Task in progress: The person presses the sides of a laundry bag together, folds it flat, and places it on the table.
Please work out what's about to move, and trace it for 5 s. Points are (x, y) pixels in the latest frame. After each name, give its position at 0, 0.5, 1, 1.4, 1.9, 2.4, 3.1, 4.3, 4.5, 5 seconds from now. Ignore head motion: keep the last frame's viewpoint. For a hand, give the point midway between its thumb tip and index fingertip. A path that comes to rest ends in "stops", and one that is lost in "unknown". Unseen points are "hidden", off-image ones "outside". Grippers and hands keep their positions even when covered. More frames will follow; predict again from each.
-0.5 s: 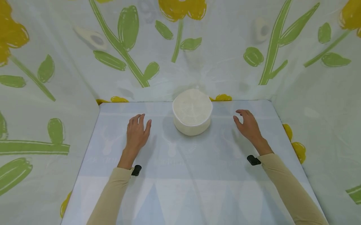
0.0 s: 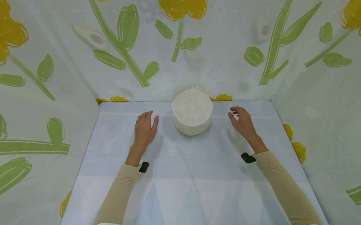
round white mesh laundry bag: (192, 111) (192, 111) (192, 111) (192, 111) (193, 111) (192, 116) (192, 123) (191, 137) (192, 140) (192, 143)
left hand: (154, 115) (161, 111) (169, 109) (172, 108) (173, 109) (173, 112) (171, 120) (170, 136) (170, 138) (171, 139)
right hand: (229, 112) (220, 108) (214, 104) (210, 105) (210, 107) (211, 110) (210, 118) (211, 133) (212, 135) (210, 137)

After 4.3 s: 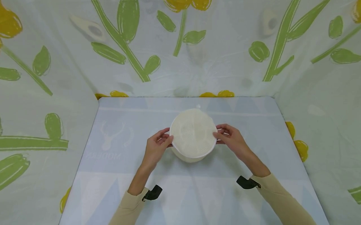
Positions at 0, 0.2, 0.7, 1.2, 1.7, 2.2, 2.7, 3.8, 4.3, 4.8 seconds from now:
round white mesh laundry bag: (193, 134) (194, 137) (194, 140) (194, 141) (193, 142) (192, 143) stops
left hand: (171, 133) (171, 136) (172, 137) (173, 137) (173, 137) (173, 139) (173, 140) (180, 142) (183, 145) (183, 145)
right hand: (213, 131) (214, 132) (212, 134) (211, 135) (211, 135) (209, 137) (208, 139) (202, 141) (199, 145) (199, 145)

